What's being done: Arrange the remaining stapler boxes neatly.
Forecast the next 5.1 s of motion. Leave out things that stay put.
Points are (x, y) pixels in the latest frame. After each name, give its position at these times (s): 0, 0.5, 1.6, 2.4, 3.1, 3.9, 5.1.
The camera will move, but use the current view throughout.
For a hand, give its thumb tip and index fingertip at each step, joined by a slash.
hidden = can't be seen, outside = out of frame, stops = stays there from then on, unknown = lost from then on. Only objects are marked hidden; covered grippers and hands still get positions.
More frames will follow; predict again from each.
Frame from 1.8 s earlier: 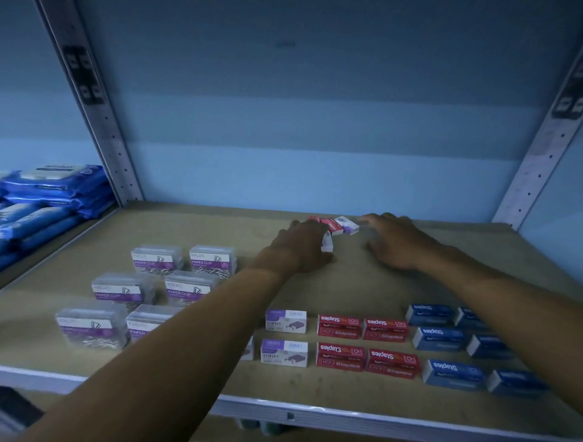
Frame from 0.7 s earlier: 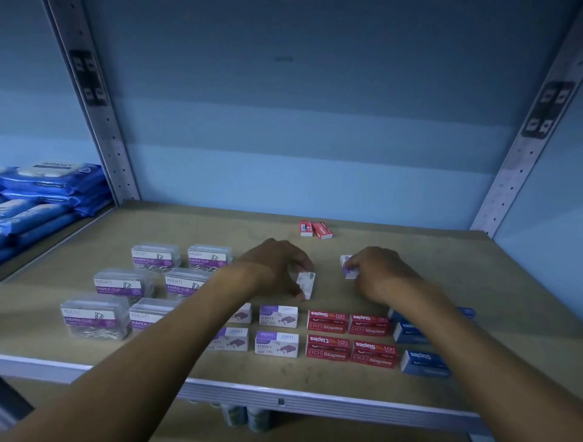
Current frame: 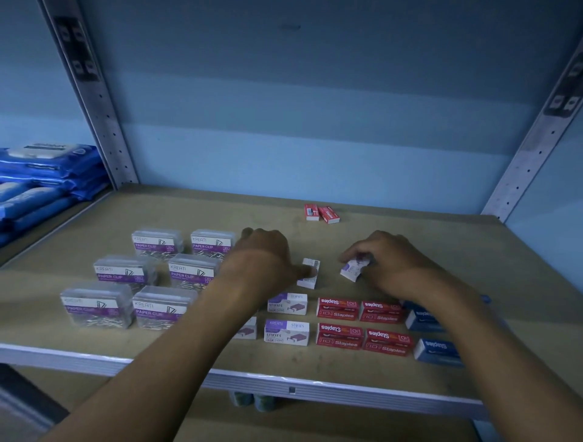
purple and white staple box: (309, 272) (321, 270) (314, 266) (316, 265) (261, 278) (250, 280) (250, 280)
purple and white staple box: (354, 268) (360, 271) (358, 271) (357, 272) (305, 279) (290, 281) (290, 281)
left hand: (318, 267)/(275, 269) (323, 279)/(307, 270) (317, 271)/(313, 252) (316, 263)/(315, 251) (259, 271)/(260, 262) (263, 246)/(263, 233) (297, 213)/(309, 215)
right hand: (364, 268)/(338, 262) (361, 278)/(362, 263) (359, 274)/(354, 265) (364, 270)/(356, 262) (310, 279)/(303, 266) (320, 256)/(318, 242) (343, 224)/(321, 216)

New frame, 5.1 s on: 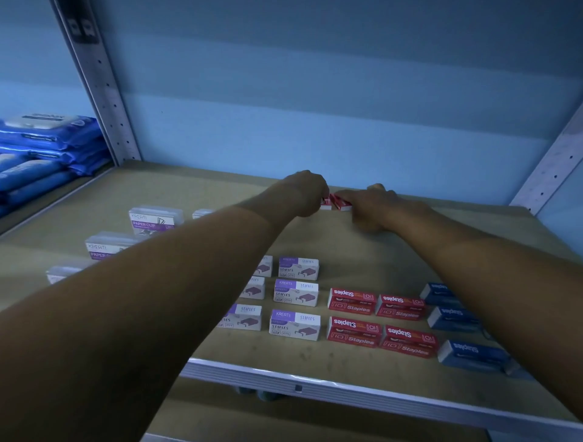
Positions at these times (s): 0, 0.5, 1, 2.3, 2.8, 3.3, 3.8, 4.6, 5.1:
red staple box: (326, 201) (318, 230) (312, 242) (313, 244) (320, 246) (357, 264) (361, 281) (371, 286) (378, 290)
red staple box: (341, 202) (351, 235) (354, 245) (366, 254) (366, 255) (393, 269) (395, 281) hidden hidden
blue staple box: (517, 369) (517, 369) (517, 369) (517, 369) (517, 369) (517, 369) (517, 369) (517, 369) (553, 375)
left hand: (308, 196)/(321, 199) (311, 224)/(318, 217) (303, 246)/(310, 230) (303, 231)/(303, 241) (319, 244)/(318, 235) (356, 256)/(354, 246) (355, 273)/(355, 260) (511, 353)/(463, 319) (490, 367)/(467, 338)
right hand: (358, 210)/(333, 201) (366, 227)/(339, 227) (385, 231)/(369, 228) (376, 257)/(373, 245) (369, 257)/(364, 246) (402, 273)/(401, 262) (403, 280)/(401, 273) (564, 354)/(559, 346) (553, 381)/(546, 358)

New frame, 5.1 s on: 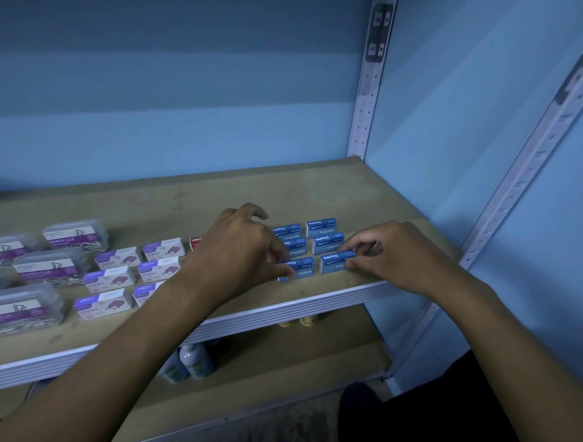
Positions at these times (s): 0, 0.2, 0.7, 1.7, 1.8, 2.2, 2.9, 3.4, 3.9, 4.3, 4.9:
blue staple box: (295, 247) (295, 247) (295, 247) (298, 248) (298, 248) (302, 252) (302, 257) stops
blue staple box: (287, 232) (287, 232) (287, 232) (287, 232) (287, 232) (287, 232) (287, 232) (287, 232) (287, 232) (288, 234) (299, 243)
blue staple box: (321, 228) (321, 228) (321, 228) (321, 228) (321, 228) (321, 228) (321, 228) (321, 228) (321, 228) (318, 228) (328, 239)
left hand: (296, 270)/(289, 258) (301, 270)/(293, 260) (302, 254)/(288, 244) (294, 245)/(287, 239) (294, 245)/(288, 239) (294, 250)/(292, 242) (300, 250)/(296, 251) (308, 269)/(303, 251) (287, 230)/(280, 215) (282, 229)/(278, 222) (291, 240)/(289, 231)
right hand: (343, 266)/(339, 253) (340, 267)/(336, 253) (348, 245)/(345, 238) (333, 239)/(327, 234) (335, 239)/(328, 233) (339, 243)/(330, 237) (330, 254)/(328, 244) (333, 267)/(327, 247) (329, 223)/(324, 209) (325, 223)/(316, 219) (332, 232)/(324, 229)

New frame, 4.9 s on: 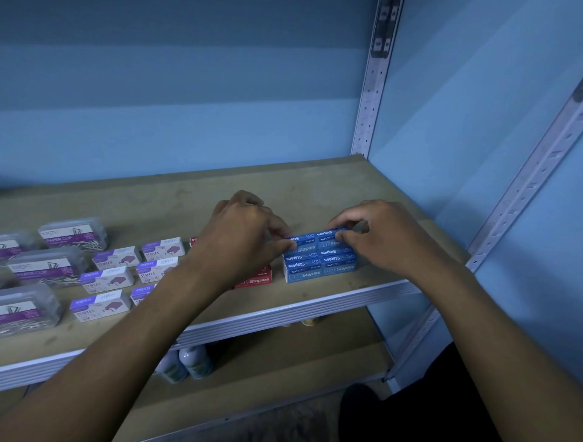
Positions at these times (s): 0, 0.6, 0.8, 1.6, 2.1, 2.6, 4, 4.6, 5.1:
red staple box: (200, 260) (200, 260) (200, 260) (200, 260) (198, 264) (199, 264) (212, 276) stops
red staple box: hidden hidden hidden (251, 253) (248, 255) (248, 255) (253, 268) stops
left hand: (294, 240)/(292, 232) (294, 246)/(295, 244) (310, 249)/(299, 248) (216, 246)/(220, 231) (204, 256)/(202, 244) (205, 255)/(205, 243) (217, 284)/(220, 261) (216, 257)/(213, 239) (207, 237)/(212, 228)
right hand: (336, 232)/(327, 229) (339, 236)/(325, 239) (328, 243)/(325, 242) (303, 234)/(299, 220) (250, 250)/(244, 240) (249, 249)/(242, 243) (250, 285)/(246, 263) (246, 249)/(247, 232) (251, 233)/(242, 226)

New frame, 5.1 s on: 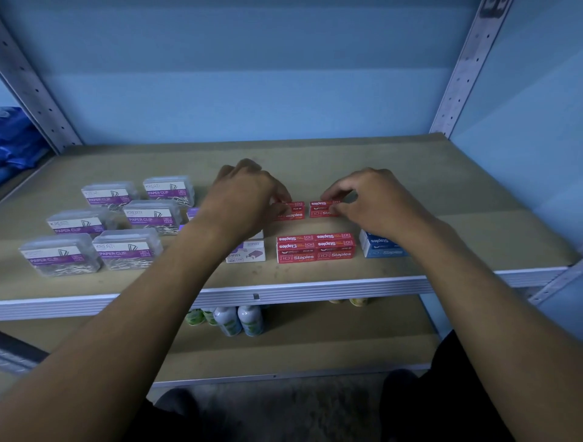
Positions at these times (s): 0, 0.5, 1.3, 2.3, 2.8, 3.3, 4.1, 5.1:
purple and white staple box: (256, 235) (256, 235) (256, 235) (256, 235) (256, 235) (206, 233) (207, 237) (204, 241)
red staple box: (291, 211) (295, 211) (300, 230) (297, 234) (294, 233) hidden hidden hidden
red staple box: (324, 209) (328, 210) (329, 229) (334, 232) (328, 232) hidden hidden hidden
left hand: (289, 204)/(291, 196) (295, 201)/(296, 196) (297, 226)/(299, 220) (306, 247)/(303, 223) (241, 212)/(239, 196) (198, 227)/(198, 212) (194, 232)/(197, 224) (201, 255)/(201, 231)
right hand: (330, 205)/(321, 197) (333, 204)/(326, 199) (332, 226)/(325, 221) (323, 250)/(324, 219) (299, 217)/(302, 197) (238, 220)/(237, 209) (241, 224)/(238, 221) (221, 254)/(233, 234)

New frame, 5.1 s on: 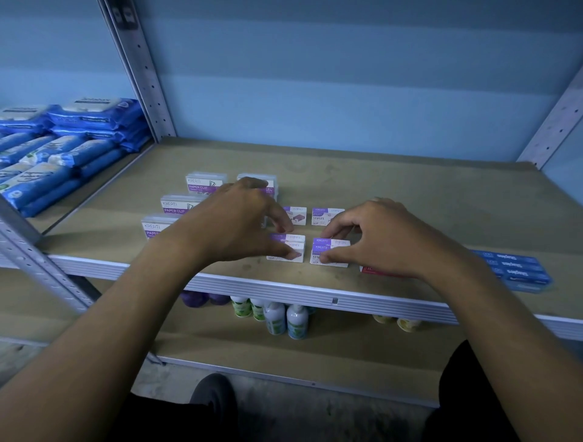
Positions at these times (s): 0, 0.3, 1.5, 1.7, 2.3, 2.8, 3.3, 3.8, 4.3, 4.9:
purple and white staple box: (294, 215) (294, 215) (294, 215) (294, 215) (294, 216) (297, 221) (301, 233) (302, 236) (293, 235) hidden
purple and white staple box: (326, 216) (326, 216) (326, 216) (326, 216) (326, 218) (329, 221) (330, 231) (329, 236) (330, 236) hidden
left hand: (297, 252)/(292, 229) (290, 251)/(292, 232) (295, 215)/(294, 194) (293, 212)/(295, 195) (292, 207)/(297, 200) (297, 214)/(298, 203) (296, 230)/(301, 222) (305, 239)/(303, 230) (303, 248)/(302, 220) (199, 197)/(203, 181)
right hand: (313, 254)/(320, 237) (322, 253)/(324, 235) (336, 212)/(332, 191) (334, 211)/(331, 193) (334, 210)/(324, 204) (338, 212)/(329, 206) (339, 226)/(329, 221) (323, 237)/(323, 233) (311, 246)/(318, 223) (265, 215)/(266, 190)

